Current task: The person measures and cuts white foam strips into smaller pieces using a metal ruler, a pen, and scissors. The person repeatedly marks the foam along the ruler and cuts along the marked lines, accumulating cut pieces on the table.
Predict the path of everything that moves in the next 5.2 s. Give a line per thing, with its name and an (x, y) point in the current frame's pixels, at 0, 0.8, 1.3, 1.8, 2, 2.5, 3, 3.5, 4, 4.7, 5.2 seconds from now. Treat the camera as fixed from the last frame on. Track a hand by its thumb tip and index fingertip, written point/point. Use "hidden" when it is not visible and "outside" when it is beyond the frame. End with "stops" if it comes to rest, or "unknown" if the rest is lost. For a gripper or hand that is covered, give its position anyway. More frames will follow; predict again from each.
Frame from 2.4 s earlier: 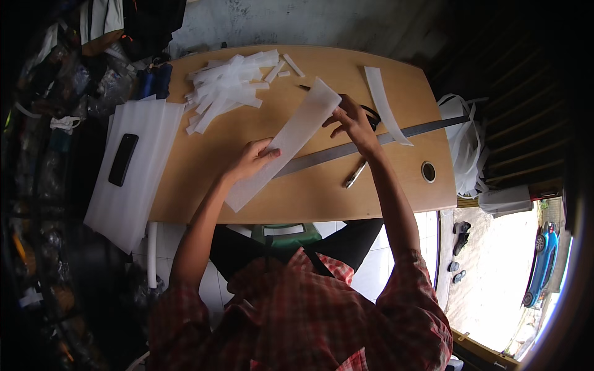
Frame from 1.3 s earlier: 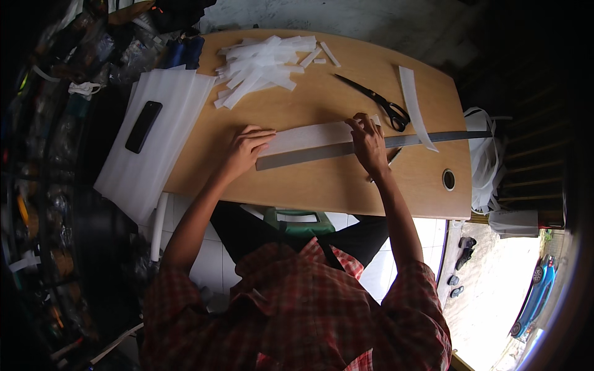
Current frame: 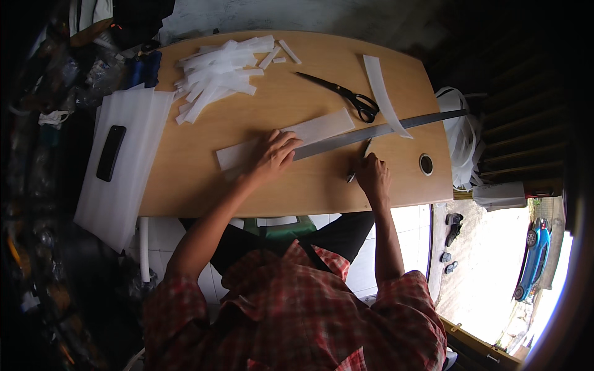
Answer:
pen: (359, 160) (340, 124) (343, 135) (341, 135) (340, 136) (341, 136) (344, 134) (353, 137) (363, 168) (358, 171) (358, 171)
right hand: (356, 159)/(367, 166) (328, 121)/(321, 123) (315, 127)/(320, 139) (315, 130)/(319, 138) (314, 127)/(321, 139) (315, 128)/(320, 137) (318, 127)/(322, 141) (340, 120)/(331, 131) (377, 162)/(368, 145) (358, 357)/(328, 365) (419, 317)/(364, 347)

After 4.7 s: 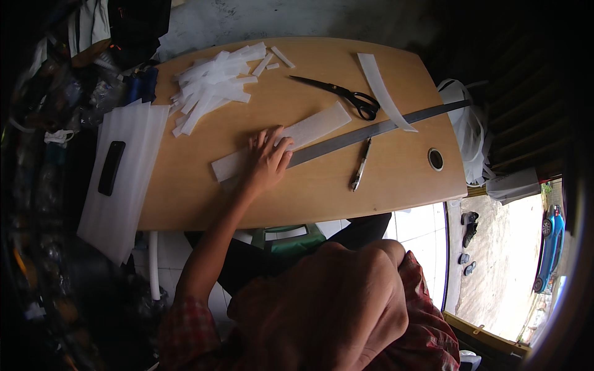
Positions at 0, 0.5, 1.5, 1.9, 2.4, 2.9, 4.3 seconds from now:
long wide white foam strip: (283, 141) (290, 141) (242, 132) (231, 137) (252, 162) (261, 169) (279, 194)
large black scissors: (342, 92) (342, 92) (349, 105) (363, 139) (305, 227) (300, 220) (309, 174)
left hand: (289, 153)/(290, 143) (290, 154)/(291, 144) (248, 140)/(246, 129) (238, 145)/(239, 129) (257, 167)/(252, 163) (264, 179)/(262, 173) (271, 162)/(271, 153)
right hand: outside (443, 343)/outside (359, 115)/(360, 114) (376, 189)/(364, 173) (336, 285)/(319, 247) (311, 274)/(315, 245) (287, 215)/(305, 206)

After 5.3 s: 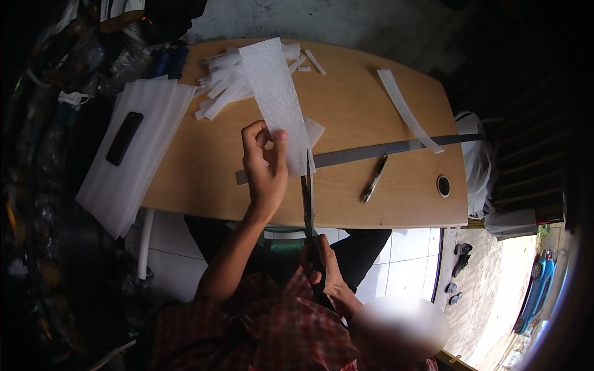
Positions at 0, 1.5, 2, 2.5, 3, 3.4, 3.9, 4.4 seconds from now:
long wide white foam strip: (278, 104) (292, 121) (296, 128) (295, 140) (292, 148) (290, 156) (294, 168) (292, 167)
left hand: (283, 134)/(271, 126) (292, 145)/(281, 137) (295, 150)/(295, 157) (295, 158)/(291, 170) (292, 154)/(294, 161) (290, 152)/(291, 159) (293, 161)/(295, 168) (287, 149)/(289, 158)
right hand: (304, 281)/(308, 245) (296, 269)/(308, 248) (299, 264)/(311, 245) (300, 263)/(313, 246) (295, 267)/(309, 249) (295, 267)/(310, 249) (302, 267)/(312, 250) (300, 268)/(311, 248)

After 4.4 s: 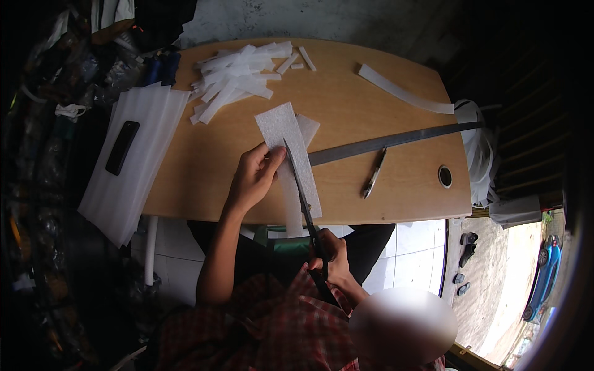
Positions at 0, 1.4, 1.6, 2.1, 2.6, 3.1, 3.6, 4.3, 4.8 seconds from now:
long wide white foam strip: (289, 167) (290, 186) (291, 185) (285, 194) (287, 199) (320, 177) (321, 177) (244, 62) (251, 84)
large black scissors: (305, 208) (310, 202) (308, 202) (307, 202) (304, 193) (373, 185) (373, 187) (372, 183) (367, 184)
short rectangular white foam piece: (308, 129) (308, 129) (308, 129) (308, 129) (308, 129) (308, 129) (308, 129) (308, 129) (317, 141)
narrow white foam strip: hidden hidden hidden hidden (325, 175) (325, 175) (333, 178) (244, 66) hidden
left hand: (283, 149)/(286, 158) (288, 162)/(288, 171) (286, 153)/(287, 160) (282, 160)/(285, 165) (279, 158)/(278, 170) (322, 161)/(311, 157) (310, 180)/(326, 174) (239, 79)/(244, 67) (296, 147)/(283, 129)
right hand: (303, 268)/(313, 247) (310, 255)/(314, 234) (309, 254)/(313, 232) (313, 251)/(318, 237) (307, 242)/(317, 232) (376, 227)/(366, 218) (383, 222)/(371, 217) (385, 219)/(370, 213) (379, 223)/(368, 215)

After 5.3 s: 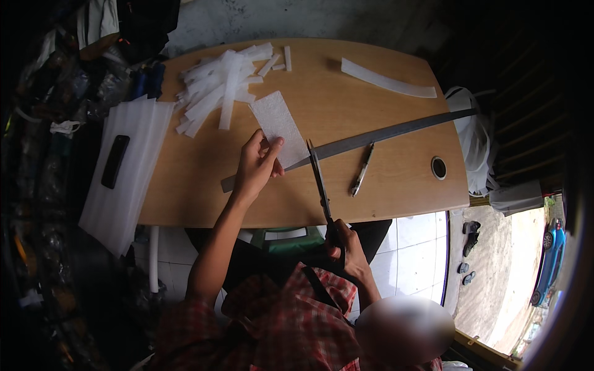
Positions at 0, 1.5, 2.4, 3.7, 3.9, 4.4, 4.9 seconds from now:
large black scissors: (326, 206) (307, 209) (312, 206) (314, 204) (314, 203) (314, 200) (316, 197)
short rectangular white foam piece: (280, 130) (269, 135) (285, 148) (289, 167) (291, 170) (289, 174) (281, 181)
left hand: (282, 138)/(278, 145) (281, 150)/(275, 159) (292, 162)/(293, 164) (292, 169)/(284, 183) (294, 171)/(287, 184) (297, 176)/(293, 185) (291, 181)/(285, 189)
right hand: (329, 254)/(332, 236) (310, 258)/(318, 242) (309, 258)/(320, 244) (319, 255)/(328, 243) (321, 253)/(326, 242) (317, 248)/(323, 239) (321, 242)/(325, 233)

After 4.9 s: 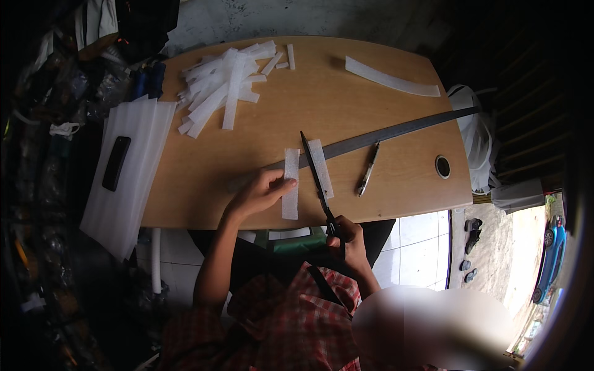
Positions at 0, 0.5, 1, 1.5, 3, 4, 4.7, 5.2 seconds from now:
large black scissors: (322, 197) (390, 170) (388, 167) (384, 166) (383, 166) (393, 165) (391, 164) (397, 135)
long curved white foam strip: (391, 82) (391, 82) (391, 82) (391, 82) (391, 82) (379, 86) (343, 117) (302, 137)
short rectangular white foam piece: (291, 184) (311, 181) (321, 170) (208, 78) hidden hidden hidden hidden
short narrow white foam strip: (321, 169) (321, 169) (323, 168) (210, 78) hidden hidden hidden hidden
left hand: (297, 181)/(291, 189) (321, 166)/(298, 173) (313, 182)/(315, 161) (219, 98)/(219, 75) unknown
right hand: (328, 242)/(331, 233) (391, 200)/(380, 197) (392, 199)/(380, 193) (391, 200)/(379, 194) (384, 198)/(375, 195) (391, 186)/(380, 190) (393, 184)/(382, 190) (385, 151)/(399, 163)

